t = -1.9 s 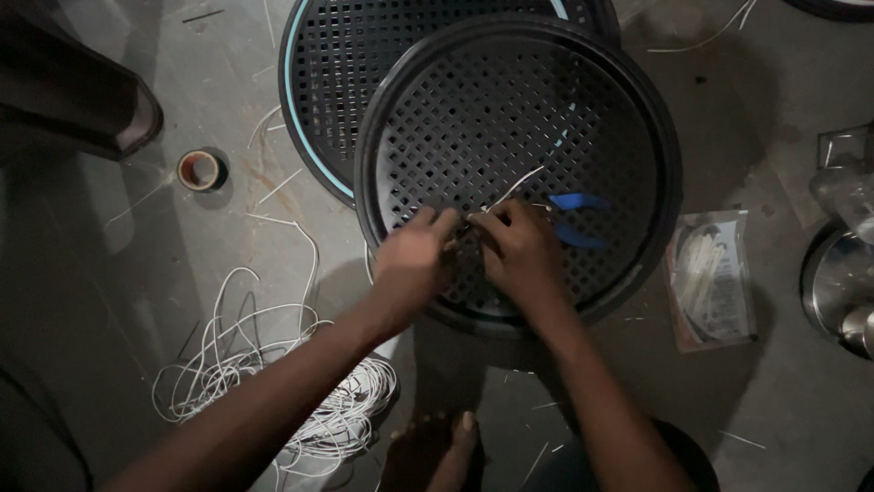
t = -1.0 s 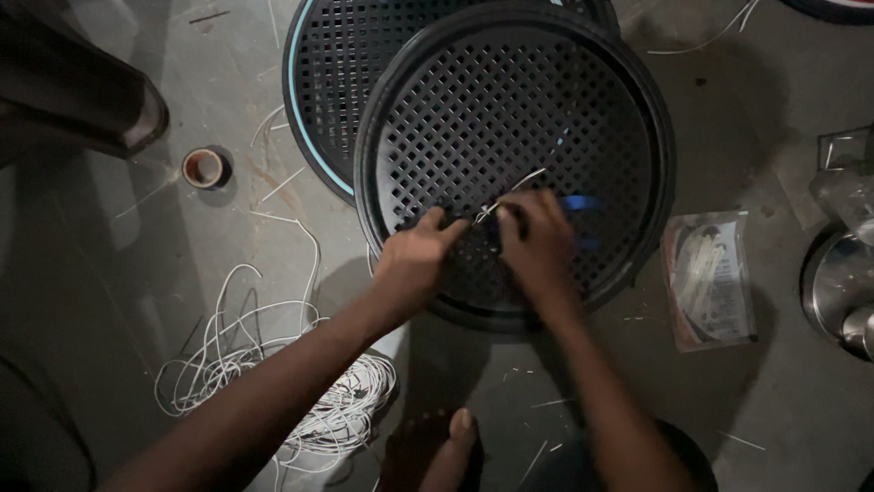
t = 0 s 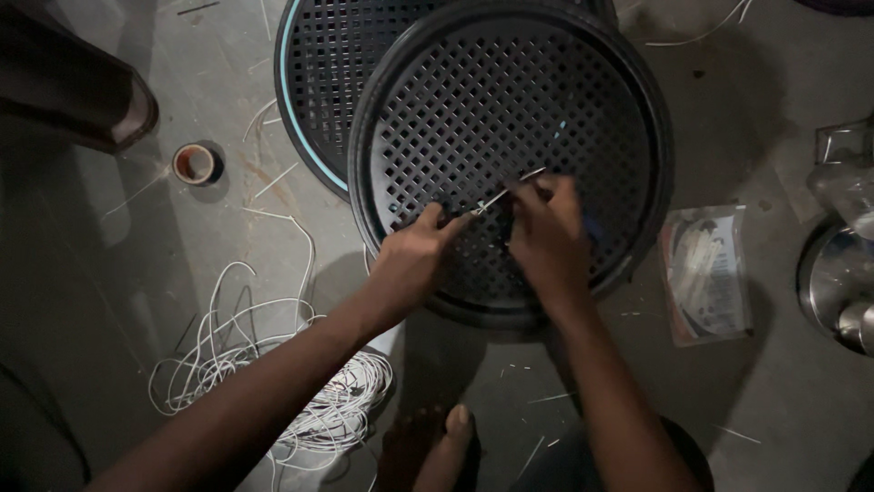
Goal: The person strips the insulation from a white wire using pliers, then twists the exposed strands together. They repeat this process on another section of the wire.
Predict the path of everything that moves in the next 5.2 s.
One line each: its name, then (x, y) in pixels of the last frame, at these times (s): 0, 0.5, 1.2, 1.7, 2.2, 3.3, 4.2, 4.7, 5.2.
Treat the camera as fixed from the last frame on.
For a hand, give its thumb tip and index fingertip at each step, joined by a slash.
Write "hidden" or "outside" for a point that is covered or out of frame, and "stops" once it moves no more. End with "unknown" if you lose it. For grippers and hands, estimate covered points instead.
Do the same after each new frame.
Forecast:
left hand: (438, 245)/(466, 210) (440, 242)/(468, 204) (441, 241)/(472, 207) (440, 250)/(457, 213) (444, 248)/(458, 217) (435, 249)/(469, 216) (436, 252)/(446, 226) (433, 276)/(446, 241) (423, 294)/(427, 246)
right hand: (519, 209)/(511, 185) (510, 210)/(512, 188) (500, 218)/(501, 198) (489, 229)/(483, 209) (493, 238)/(479, 213) (483, 218)/(492, 198) (481, 219)/(484, 204) (482, 217)/(489, 208) (481, 215)/(501, 200)

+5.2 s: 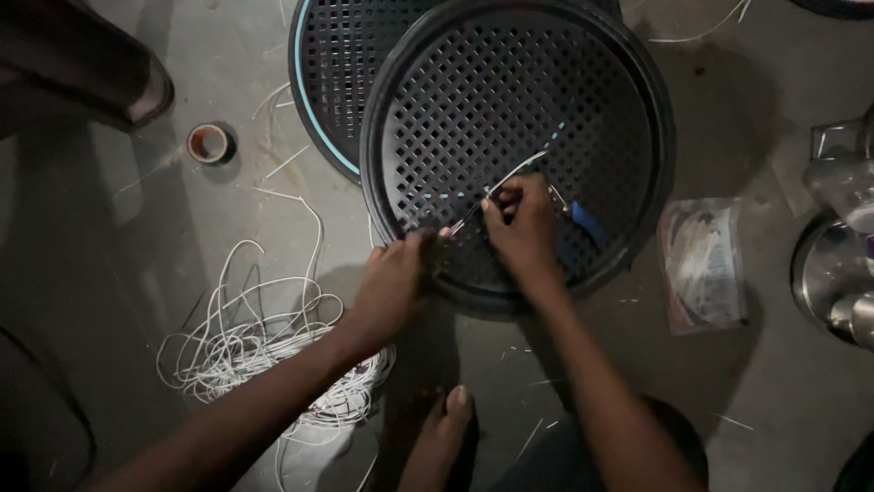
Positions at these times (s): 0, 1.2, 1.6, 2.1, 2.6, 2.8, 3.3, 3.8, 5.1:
clear plastic packet: (703, 264) (703, 264) (703, 264) (703, 264) (703, 264) (703, 264) (703, 264) (703, 264) (731, 252)
left hand: (427, 279)/(432, 231) (457, 250)/(459, 234) (447, 234)/(429, 202) (435, 232)/(393, 170) (438, 231)/(404, 178) (441, 234)/(398, 180) (442, 232)/(401, 178) (441, 231)/(403, 178) (439, 212)/(412, 179)
right hand: (486, 203)/(506, 188) (485, 202)/(501, 194) (485, 203)/(501, 196) (487, 206)/(499, 198) (487, 203)/(499, 193) (494, 205)/(501, 194) (492, 201)/(505, 193) (483, 216)/(479, 204) (738, 261)/(741, 259)

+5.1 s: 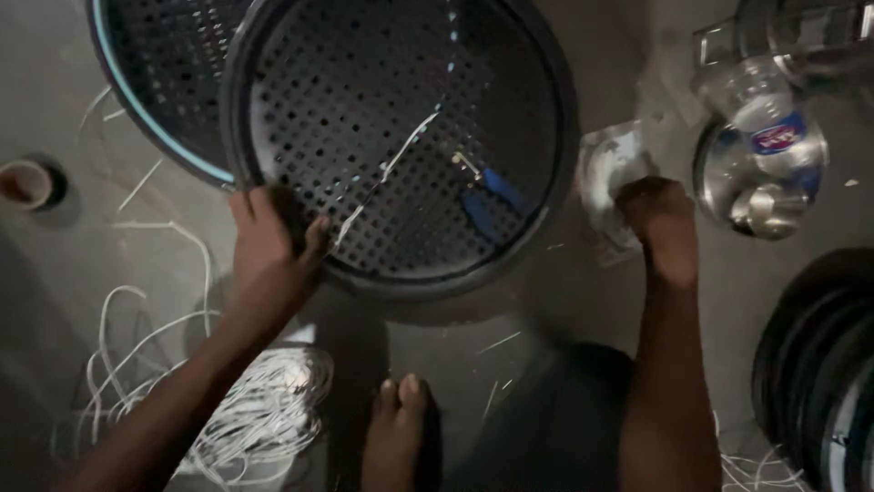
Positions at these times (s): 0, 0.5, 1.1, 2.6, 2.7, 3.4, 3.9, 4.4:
clear plastic packet: (617, 189) (610, 167) (607, 155) (614, 149) (613, 150) (611, 139) (625, 129) (584, 169)
black perforated round tray: (400, 126) (410, 134) (404, 134) (402, 132) (400, 132) (402, 137) (399, 138) (397, 145)
left hand: (326, 221)/(285, 192) (327, 223)/(290, 194) (326, 226)/(291, 198) (325, 227)/(290, 200) (325, 229)/(290, 200) (324, 231)/(293, 205) (322, 234)/(291, 208) (319, 236)/(287, 215)
right hand: (626, 193)/(628, 190) (601, 167)/(616, 164) (586, 155)/(601, 163) (591, 157)/(594, 173) (594, 161)/(594, 171) (597, 142)/(599, 143) (613, 138)/(609, 116) (720, 98)/(722, 81)

